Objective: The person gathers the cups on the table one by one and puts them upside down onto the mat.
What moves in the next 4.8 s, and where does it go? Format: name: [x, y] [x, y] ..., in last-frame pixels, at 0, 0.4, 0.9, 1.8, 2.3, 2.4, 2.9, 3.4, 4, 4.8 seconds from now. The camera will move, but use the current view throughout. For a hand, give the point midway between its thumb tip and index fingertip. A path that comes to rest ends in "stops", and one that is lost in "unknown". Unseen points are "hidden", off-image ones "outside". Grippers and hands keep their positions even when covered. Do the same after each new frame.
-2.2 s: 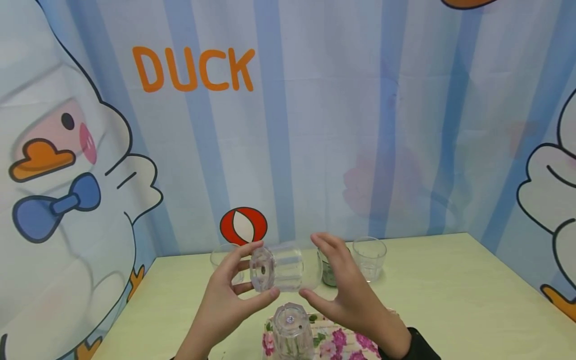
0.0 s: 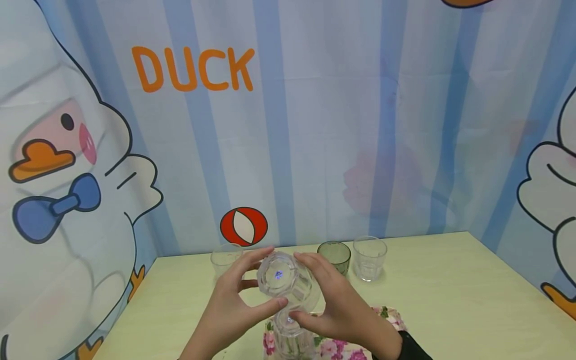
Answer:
clear faceted cup: [288, 281] [288, 280] [292, 277] [294, 274] [306, 280] [309, 282] [334, 292] [346, 288] [341, 300] [341, 312]
left hand: [282, 265] [282, 265] [281, 262] [285, 262] [295, 269] [298, 269] [324, 277] [338, 272] [337, 289] [338, 297]
right hand: [290, 275] [290, 276] [293, 271] [298, 265] [311, 264] [315, 265] [338, 273] [346, 270] [340, 287] [339, 296]

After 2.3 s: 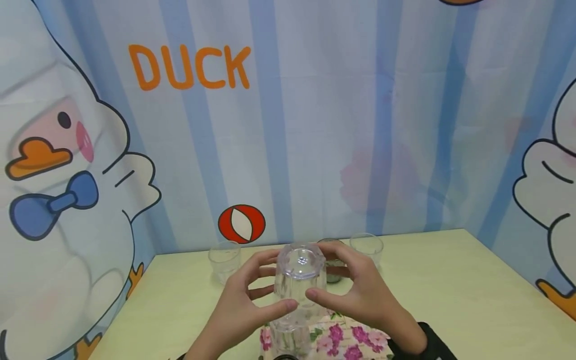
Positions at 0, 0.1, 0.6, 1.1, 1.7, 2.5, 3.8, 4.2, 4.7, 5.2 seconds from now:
clear faceted cup: [301, 276] [303, 278] [328, 288] [340, 283] [335, 295] [336, 308] [338, 312] [338, 312] [339, 317] [339, 317]
left hand: [290, 266] [293, 265] [318, 273] [333, 268] [332, 285] [334, 293] [335, 298] [335, 297] [343, 276] [342, 251]
right hand: [306, 260] [309, 262] [332, 270] [341, 266] [335, 283] [335, 292] [336, 297] [337, 296] [344, 279] [359, 259]

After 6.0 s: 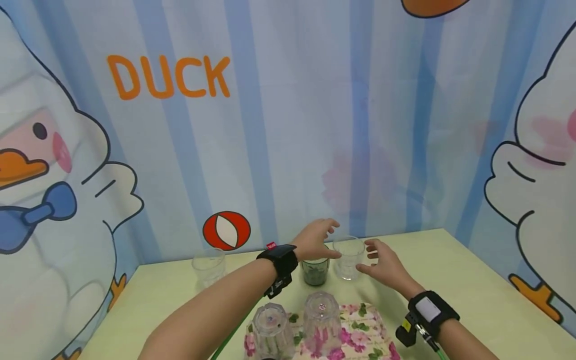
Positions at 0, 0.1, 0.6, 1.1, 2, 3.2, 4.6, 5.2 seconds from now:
clear faceted cup: [348, 257] [348, 257] [348, 257] [349, 258] [350, 257] [351, 242] [333, 233] [320, 233]
left hand: [336, 235] [338, 233] [339, 231] [338, 239] [338, 239] [339, 226] [318, 217] [301, 227]
right hand: [354, 247] [353, 246] [352, 244] [349, 247] [348, 245] [351, 231] [337, 222] [324, 224]

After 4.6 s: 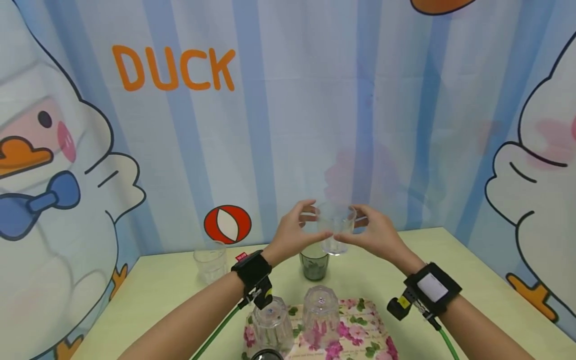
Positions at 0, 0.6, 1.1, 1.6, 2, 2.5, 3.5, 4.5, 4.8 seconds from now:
clear faceted cup: [336, 228] [322, 229] [312, 236] [308, 238] [307, 244] [304, 256] [294, 247] [290, 248] [290, 250]
left hand: [320, 213] [302, 223] [297, 226] [291, 228] [290, 236] [285, 247] [276, 249] [272, 248] [270, 249]
right hand: [338, 218] [326, 220] [317, 227] [312, 228] [311, 231] [309, 241] stops

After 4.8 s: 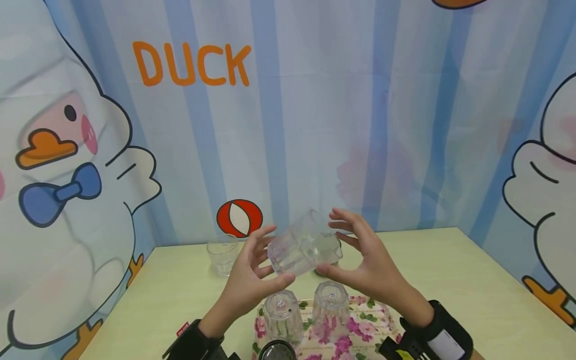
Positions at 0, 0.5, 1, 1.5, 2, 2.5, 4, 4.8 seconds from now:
clear faceted cup: [303, 245] [306, 248] [306, 249] [306, 252] [307, 255] [307, 257] [305, 254] [298, 255]
right hand: [322, 234] [324, 236] [323, 239] [321, 241] [320, 243] [319, 246] [312, 250] [306, 254]

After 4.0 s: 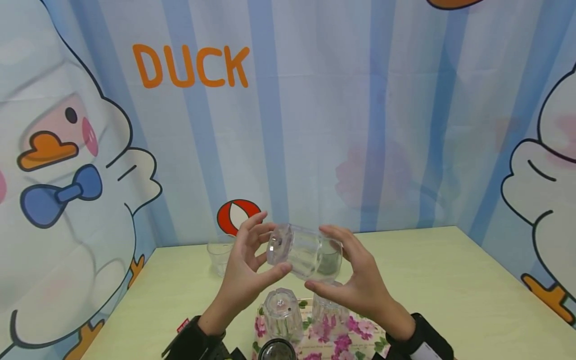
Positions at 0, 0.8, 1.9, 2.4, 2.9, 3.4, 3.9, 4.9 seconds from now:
clear faceted cup: [304, 253] [297, 255] [297, 259] [298, 264] [297, 266] [297, 267] [296, 273] [308, 312]
left hand: [278, 232] [281, 240] [286, 246] [289, 249] [288, 250] [282, 249] [282, 256] [296, 291]
right hand: [311, 249] [305, 253] [306, 251] [300, 251] [297, 257] [299, 258] [299, 262] [310, 291]

